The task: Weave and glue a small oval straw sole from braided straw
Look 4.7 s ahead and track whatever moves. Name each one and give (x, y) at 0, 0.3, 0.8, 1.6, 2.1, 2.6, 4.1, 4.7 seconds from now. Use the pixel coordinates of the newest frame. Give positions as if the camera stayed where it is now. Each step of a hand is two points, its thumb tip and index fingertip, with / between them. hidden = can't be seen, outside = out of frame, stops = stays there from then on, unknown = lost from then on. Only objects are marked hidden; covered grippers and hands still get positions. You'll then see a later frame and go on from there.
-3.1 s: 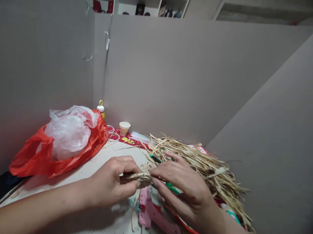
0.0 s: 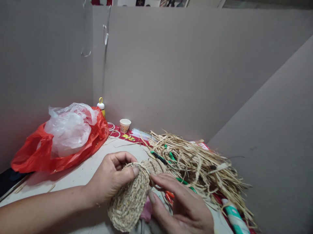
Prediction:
oval woven straw sole: (129, 198) (133, 190) (133, 193) (131, 196) (130, 193) (145, 180) (143, 194) (142, 193)
left hand: (143, 171)/(136, 168) (144, 172)/(136, 168) (147, 176)/(142, 173) (145, 175)/(143, 172) (143, 172)/(140, 169) (145, 175)/(140, 164) (139, 167)/(137, 169) (143, 176)/(140, 168)
right hand: (155, 190)/(152, 178) (152, 187)/(150, 172) (153, 186)/(148, 174) (155, 197)/(147, 184) (147, 190)/(145, 175) (157, 174)/(157, 163) (150, 181)/(141, 177) (148, 177)/(148, 175)

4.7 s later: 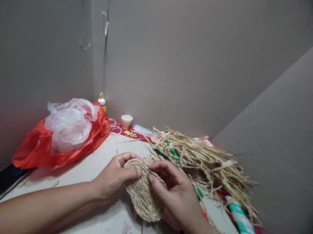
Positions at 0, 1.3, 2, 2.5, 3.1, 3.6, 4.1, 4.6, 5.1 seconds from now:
oval woven straw sole: (144, 190) (122, 168) (121, 172) (122, 168) (122, 169) (125, 174) (132, 179) (133, 182) (133, 183)
pink hot glue gun: (169, 218) (169, 218) (169, 218) (169, 218) (144, 206) (158, 204) (175, 202) stops
left hand: (145, 174)/(142, 165) (125, 155)/(125, 151) (125, 158)/(126, 153) (124, 153)/(125, 149) (124, 154)/(126, 149) (132, 163)/(130, 156) (139, 174)/(136, 166) (140, 176)/(138, 168) (140, 176)/(138, 169)
right hand: (150, 175)/(150, 172) (193, 196)/(184, 192) (196, 207)/(185, 192) (197, 215)/(192, 213) (167, 220)/(156, 211) unknown

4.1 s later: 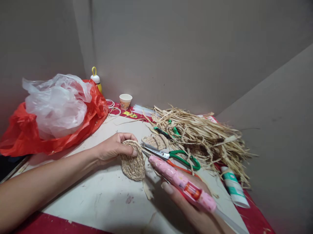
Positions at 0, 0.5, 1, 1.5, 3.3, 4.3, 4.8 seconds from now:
oval woven straw sole: (133, 161) (133, 163) (134, 164) (133, 163) (129, 152) (113, 122) (111, 120)
pink hot glue gun: (181, 183) (180, 184) (181, 184) (182, 184) (181, 215) (151, 220) (151, 220)
scissors with red and green handles: (169, 158) (169, 158) (169, 158) (169, 158) (169, 158) (175, 165) hidden
left hand: (139, 155)/(137, 148) (141, 157)/(138, 149) (141, 157)/(139, 150) (141, 156)/(138, 148) (132, 142)/(131, 136) (112, 109)/(109, 104) (110, 106)/(109, 99)
right hand: (162, 181)/(152, 169) (161, 181)/(153, 169) (162, 181)/(152, 167) (162, 182)/(153, 168) (161, 212)/(169, 216) (199, 180)/(187, 171) unknown

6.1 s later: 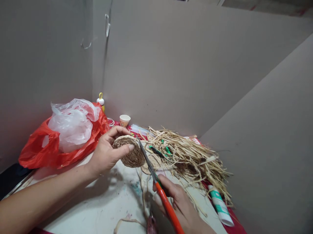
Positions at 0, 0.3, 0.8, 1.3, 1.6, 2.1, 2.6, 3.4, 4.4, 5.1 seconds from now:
oval woven straw sole: (130, 152) (131, 153) (131, 155) (132, 157) (133, 159) (135, 164) (133, 168) (132, 182) (131, 182) (131, 184)
scissors with red and green handles: (157, 184) (157, 185) (158, 188) (159, 191) (159, 190) (160, 191) (157, 175) (174, 186) stops
left hand: (134, 146)/(129, 138) (134, 147)/(129, 139) (136, 149)/(132, 142) (137, 152)/(134, 144) (137, 154)/(136, 147) (139, 159)/(138, 152) (138, 158)/(135, 146) (144, 173)/(140, 161) (149, 167)/(144, 162) (149, 165)/(142, 162)
right hand: (154, 195)/(156, 199) (153, 194)/(160, 205) (154, 195)/(162, 209) (155, 199)/(162, 212) (157, 199)/(162, 209) (157, 199)/(161, 210) (162, 183)/(163, 184) (147, 171)/(149, 175) (146, 172)/(149, 179) (146, 171)/(148, 178)

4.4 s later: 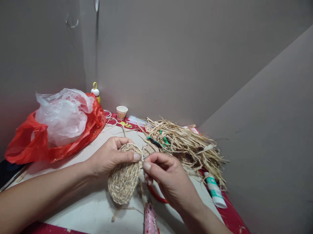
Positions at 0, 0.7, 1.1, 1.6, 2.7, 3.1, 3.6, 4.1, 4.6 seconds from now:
oval woven straw sole: (125, 175) (125, 177) (126, 179) (125, 181) (114, 140) (143, 166) (143, 156) (132, 141) (133, 144)
left hand: (145, 159)/(139, 153) (144, 157)/(138, 153) (145, 158)/(139, 155) (146, 160)/(138, 156) (124, 134)/(118, 131) (142, 190)/(151, 196) (152, 168)/(151, 161) (144, 151)/(141, 150) (147, 155)/(142, 155)
right hand: (141, 163)/(145, 170) (142, 163)/(144, 169) (141, 164)/(142, 168) (142, 166)/(143, 168) (154, 150)/(153, 163) (150, 148)/(149, 149) (157, 146)/(153, 153) (145, 155)/(145, 156) (145, 155)/(144, 157)

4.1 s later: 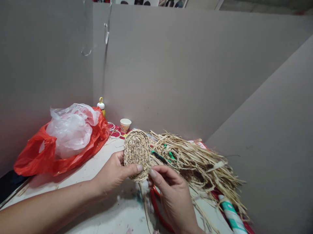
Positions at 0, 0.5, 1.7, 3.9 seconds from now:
oval woven straw sole: (137, 155) (137, 158) (137, 163) (127, 155)
left hand: (149, 166)/(146, 165) (152, 171)/(147, 170) (153, 175)/(151, 177) (134, 162)/(133, 158)

